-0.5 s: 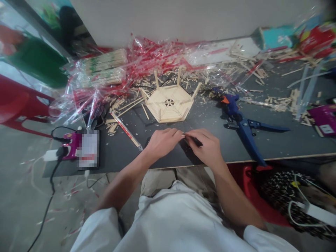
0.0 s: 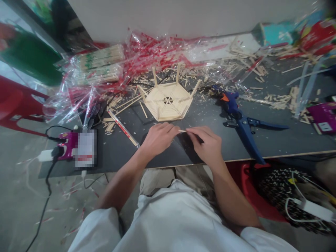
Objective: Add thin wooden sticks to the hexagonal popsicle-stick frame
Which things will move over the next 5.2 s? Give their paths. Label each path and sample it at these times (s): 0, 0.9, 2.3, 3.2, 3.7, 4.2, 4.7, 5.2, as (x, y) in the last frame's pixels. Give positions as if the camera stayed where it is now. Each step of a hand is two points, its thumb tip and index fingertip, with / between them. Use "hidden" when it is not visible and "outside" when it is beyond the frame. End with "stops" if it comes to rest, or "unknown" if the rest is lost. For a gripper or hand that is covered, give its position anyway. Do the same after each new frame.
blue-handled cutters: (246, 127) (251, 134) (199, 141) (192, 137) (192, 137) (188, 137) (187, 155) (209, 154)
thin wooden stick: (181, 131) (175, 125) (175, 121) (177, 128) (177, 127) (176, 129) (173, 148) (167, 150)
thin wooden stick offcut: hidden (201, 121) (201, 104) (203, 113) (203, 112) (195, 116) (188, 134) (186, 127)
left hand: (175, 133)/(177, 132) (175, 126)/(174, 127) (174, 126)/(174, 124) (177, 130)/(177, 128) (177, 130)/(177, 128) (176, 133)/(173, 133) (172, 151)/(173, 151) (165, 152)/(167, 152)
right hand: (190, 133)/(185, 132) (240, 147)/(264, 121) (197, 152)/(196, 151) (189, 150)/(186, 145) (191, 148)/(189, 149) (187, 146)/(194, 156) (187, 163)/(200, 177) (209, 163)/(215, 172)

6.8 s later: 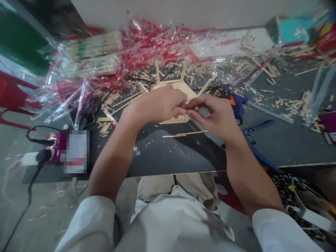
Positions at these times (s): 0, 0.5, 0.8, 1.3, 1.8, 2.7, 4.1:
thin wooden stick: (185, 109) (173, 107) (174, 108) (174, 108) (179, 109) (176, 107) (175, 109)
left hand: (183, 111)/(175, 117) (172, 103)/(167, 108) (170, 105)/(165, 110) (169, 105)/(161, 110) (171, 111)/(166, 117) (171, 96)/(163, 102) (165, 109)/(160, 112)

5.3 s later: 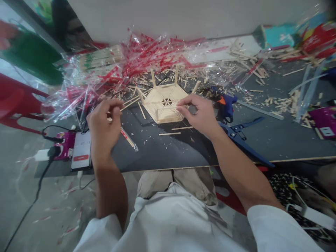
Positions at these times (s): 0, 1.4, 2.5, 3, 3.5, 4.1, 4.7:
blue hot glue gun: (227, 104) (227, 104) (227, 102) (234, 101) (245, 99) (219, 105) (214, 106)
thin wooden stick: (168, 108) (175, 107) (191, 123) (168, 121) (168, 119) (172, 119) (173, 119)
left hand: (118, 108)/(124, 105) (170, 109)/(173, 111) (186, 123)/(190, 122) (173, 122)/(173, 122) stops
right hand: (177, 107)/(178, 108) (176, 109)/(178, 107) (218, 106)/(231, 110) unknown

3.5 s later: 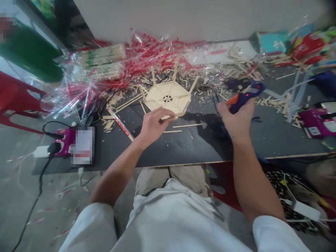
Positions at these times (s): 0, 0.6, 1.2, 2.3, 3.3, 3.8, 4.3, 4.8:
blue hot glue gun: (243, 99) (219, 104) (213, 105) (219, 108) (216, 106) (215, 106) (231, 100) (230, 103)
left hand: (174, 117)/(175, 118) (175, 119)/(176, 119) (175, 119)/(176, 119) (178, 117)/(171, 119) (174, 110)/(168, 112) (175, 111)/(167, 113) (173, 110)/(166, 110) (173, 110)/(168, 109)
right hand: (219, 103)/(234, 96) (207, 113)/(210, 109) (205, 115)/(208, 110) (204, 117)/(209, 109) (204, 116)/(208, 109) (204, 117)/(208, 109) (209, 109)/(220, 105) (223, 108)/(234, 106)

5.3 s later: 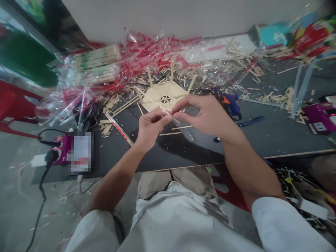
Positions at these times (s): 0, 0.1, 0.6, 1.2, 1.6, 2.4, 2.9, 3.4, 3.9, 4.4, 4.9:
thin wooden stick: (169, 114) (168, 113) (173, 115) (164, 101) (163, 103) stops
left hand: (175, 115)/(170, 116) (176, 116)/(171, 116) (176, 119)/(169, 117) (163, 112)/(158, 103) (161, 109)/(157, 104) (160, 109)/(157, 104) (162, 109)/(157, 102) (179, 144)/(174, 145) (131, 115)/(137, 110) (132, 105)/(131, 110) (148, 123)/(141, 122)
right hand: (175, 115)/(174, 114) (172, 115)/(172, 114) (176, 116)/(176, 110) (172, 101)/(165, 101) (171, 103)/(167, 104) stops

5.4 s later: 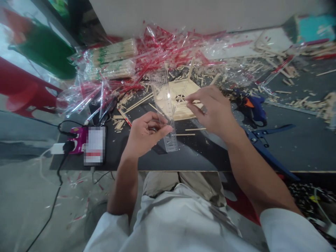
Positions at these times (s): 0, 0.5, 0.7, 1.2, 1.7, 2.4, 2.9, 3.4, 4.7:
clear plastic ruler: (164, 109) (161, 121) (159, 122) (156, 124) (158, 124) (172, 126) stops
thin wooden stick: (182, 102) (182, 102) (183, 102) (183, 103) (183, 103) (182, 104) (181, 101) (182, 102) (201, 102)
left hand: (172, 128)/(165, 125) (176, 120)/(163, 124) (173, 119)/(161, 124) (168, 123)/(159, 126) (169, 124)/(160, 127) (170, 125)/(168, 120) (179, 100)/(179, 101) (175, 96)/(172, 95) (199, 102)/(194, 104)
right hand: (189, 104)/(184, 104) (190, 104)/(185, 103) (190, 103)/(185, 103) (189, 105)/(186, 103) (191, 105)/(187, 106) (190, 105)/(186, 106) (191, 106)/(186, 106) (190, 104)/(185, 105) (200, 108)/(201, 103)

